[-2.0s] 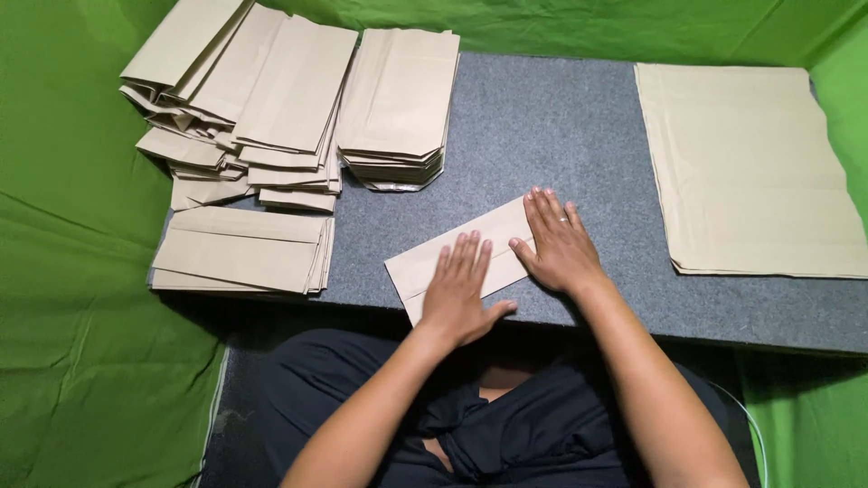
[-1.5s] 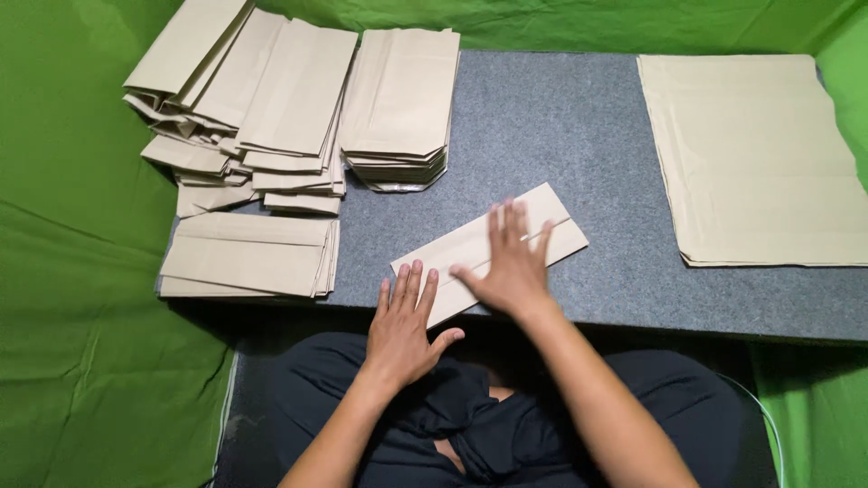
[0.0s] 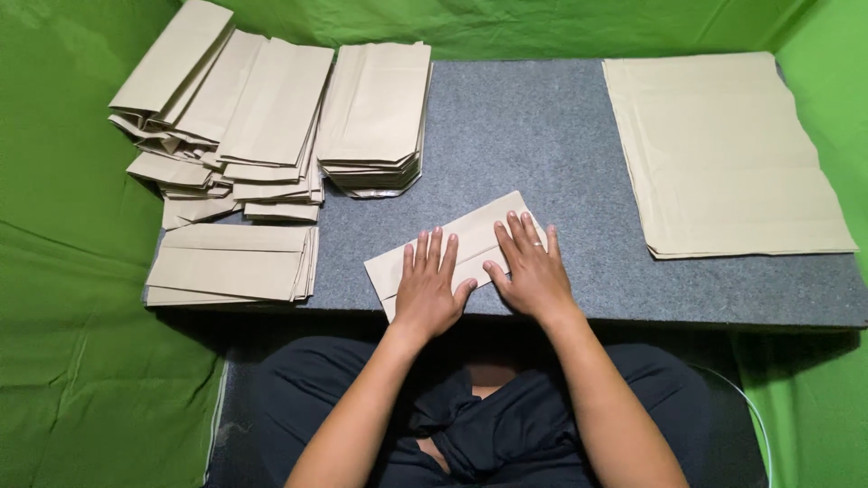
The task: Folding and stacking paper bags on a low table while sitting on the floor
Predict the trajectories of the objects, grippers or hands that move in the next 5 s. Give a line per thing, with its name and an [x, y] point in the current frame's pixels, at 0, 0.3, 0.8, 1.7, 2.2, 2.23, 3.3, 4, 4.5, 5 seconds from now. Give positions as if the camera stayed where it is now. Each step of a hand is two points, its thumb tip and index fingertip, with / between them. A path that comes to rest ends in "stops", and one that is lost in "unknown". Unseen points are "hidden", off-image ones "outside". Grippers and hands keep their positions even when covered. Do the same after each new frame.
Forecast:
left hand: [477, 284]/[454, 238] [471, 284]/[453, 239] [469, 283]/[450, 237] [463, 288]/[418, 247] [502, 290]/[463, 224] [499, 290]/[460, 226] [431, 335]/[390, 273] [434, 331]/[389, 273] [422, 335]/[391, 271] [417, 330]/[389, 270]
right hand: [483, 267]/[495, 227] [460, 261]/[458, 231] [460, 259]/[458, 223] [496, 239]/[501, 199] [495, 238]/[500, 198] [495, 239]/[500, 198] [410, 297]/[402, 262] [516, 231]/[511, 196] [412, 346]/[405, 298] [503, 281]/[497, 241]

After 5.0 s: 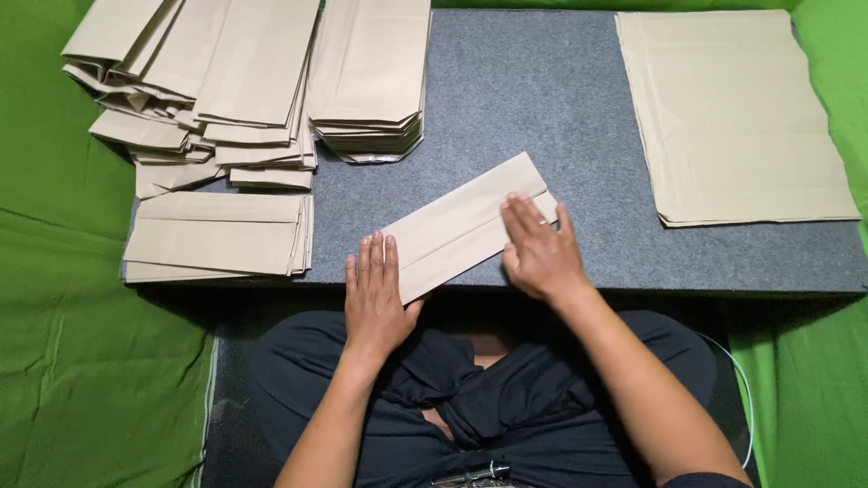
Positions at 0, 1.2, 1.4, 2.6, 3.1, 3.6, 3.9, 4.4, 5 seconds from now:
folded brown paper bag: [464, 228] [480, 208] [479, 205] [469, 238] [478, 243] [474, 241] [471, 244] [484, 228] [481, 222]
left hand: [419, 299]/[390, 238] [459, 322]/[444, 268] [457, 321]/[444, 268] [357, 268]/[372, 265] [470, 292]/[435, 232] [448, 275]/[423, 231] [449, 273]/[420, 230] [468, 285]/[427, 211] [492, 313]/[480, 258]
right hand: [509, 249]/[502, 207] [472, 306]/[456, 265] [513, 273]/[498, 232] [619, 198]/[621, 165] [607, 197]/[612, 167] [430, 282]/[441, 229] [488, 239]/[510, 196] [546, 216]/[578, 175] [505, 296]/[496, 251]

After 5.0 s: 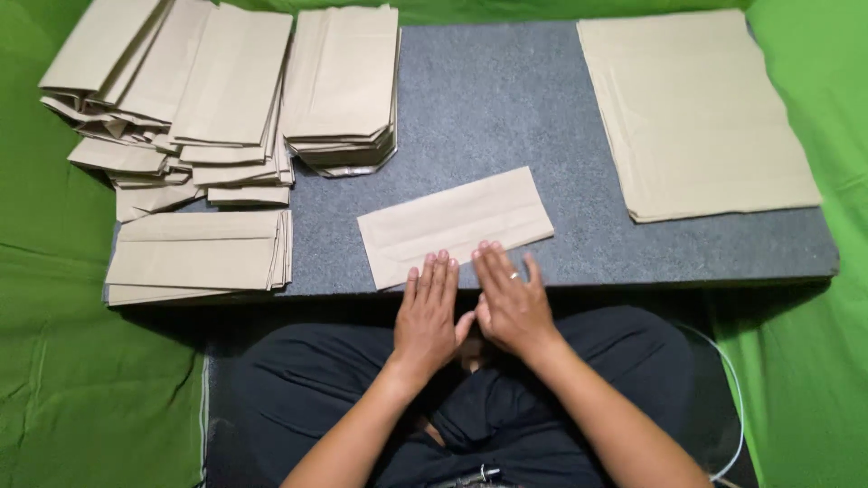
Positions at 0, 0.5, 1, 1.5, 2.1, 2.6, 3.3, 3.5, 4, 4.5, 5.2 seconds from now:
left hand: [472, 316]/[456, 263] [423, 324]/[399, 279] [436, 288]/[410, 243] [437, 248]/[393, 211] [488, 222]/[460, 186] [419, 240]/[383, 207] [420, 241]/[374, 212] [475, 229]/[446, 193] [414, 250]/[379, 215] [412, 250]/[377, 214] [505, 258]/[477, 210]
right hand: [484, 299]/[471, 255] [540, 270]/[542, 228] [465, 257]/[467, 221] [467, 226]/[481, 185] [487, 216]/[508, 174] [478, 212]/[494, 170] [488, 214]/[507, 172] [488, 212]/[507, 172] [489, 215]/[509, 175] [414, 247]/[419, 206] [483, 215]/[498, 176]

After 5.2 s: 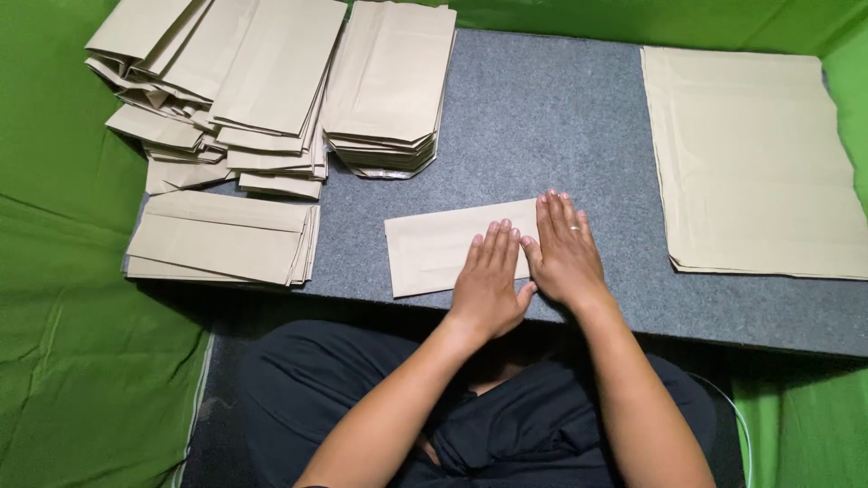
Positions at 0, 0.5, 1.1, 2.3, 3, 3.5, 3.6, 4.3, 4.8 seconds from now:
left hand: [537, 288]/[514, 234] [440, 303]/[402, 254] [486, 305]/[444, 259] [456, 274]/[430, 224] [453, 273]/[421, 228] [488, 267]/[454, 227] [516, 267]/[488, 224] [416, 286]/[399, 241] [464, 262]/[437, 225]
right hand: [520, 240]/[540, 201] [521, 241]/[542, 202] [520, 241]/[542, 203] [444, 275]/[452, 233] [494, 248]/[523, 205] [512, 245]/[545, 201] stops

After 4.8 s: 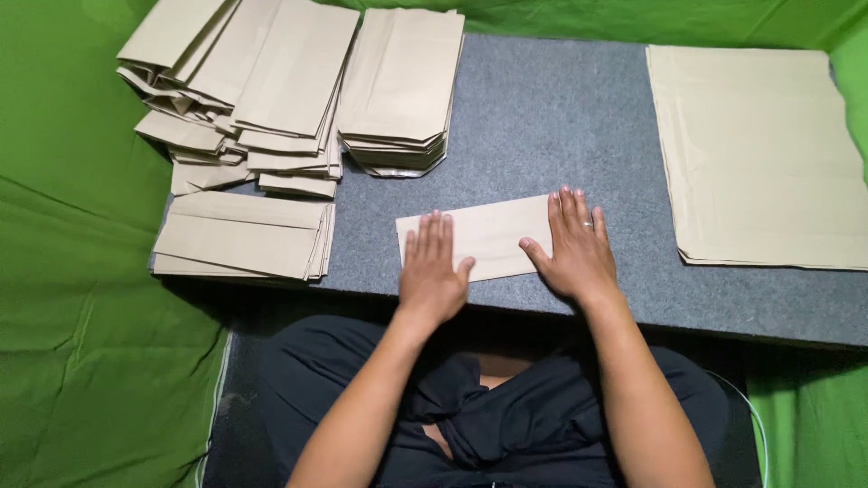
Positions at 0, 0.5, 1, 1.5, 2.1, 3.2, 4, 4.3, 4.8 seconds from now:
folded brown paper bag: [494, 240] [493, 242] [491, 243] [490, 243] [491, 242] [480, 268] [504, 232] [523, 240] [539, 249]
left hand: [473, 255]/[446, 220] [453, 263]/[426, 224] [453, 265]/[424, 224] [524, 254]/[509, 212] [441, 262]/[402, 218] [380, 307]/[396, 295] [423, 231]/[418, 219] [450, 251]/[434, 214] [512, 309]/[498, 243]
right hand: [520, 241]/[553, 199] [441, 282]/[452, 232] [515, 243]/[547, 202] [517, 241]/[546, 202] [520, 242]/[549, 203] [609, 281]/[622, 263] [603, 310]/[623, 284] [601, 307]/[624, 282] [555, 308]/[584, 274]

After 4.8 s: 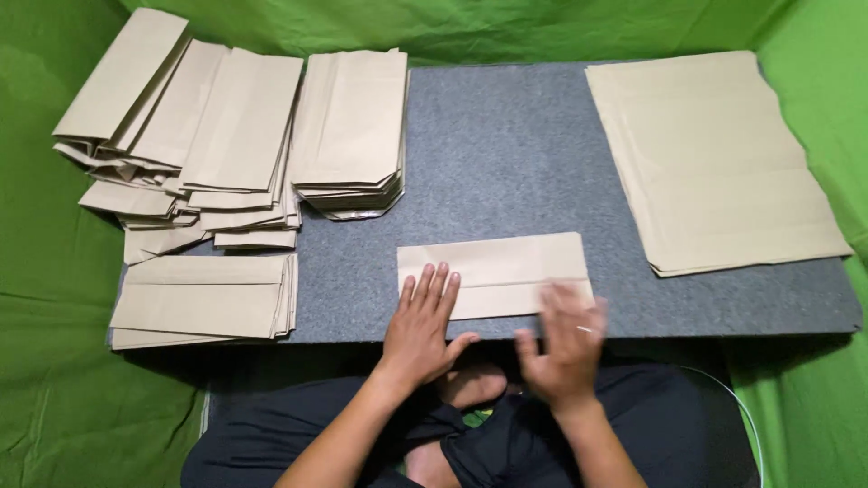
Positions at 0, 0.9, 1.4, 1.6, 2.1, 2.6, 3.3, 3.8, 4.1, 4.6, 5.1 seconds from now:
left hand: [479, 337]/[457, 275] [497, 279]/[483, 239] [465, 286]/[434, 246] [462, 284]/[421, 246] [508, 321]/[472, 269] [501, 314]/[453, 271] [453, 302]/[422, 278] [463, 286]/[451, 245] [462, 287]/[451, 246] [437, 288]/[408, 245] [433, 288]/[405, 245]
right hand: [518, 331]/[539, 295] [502, 278]/[525, 237] [531, 268]/[554, 229] [545, 265]/[570, 228] [545, 265]/[569, 229] [544, 267]/[568, 229] [544, 268]/[568, 230] [566, 257]/[572, 235] [448, 293]/[463, 253] [547, 256]/[573, 224] [430, 321]/[451, 264]

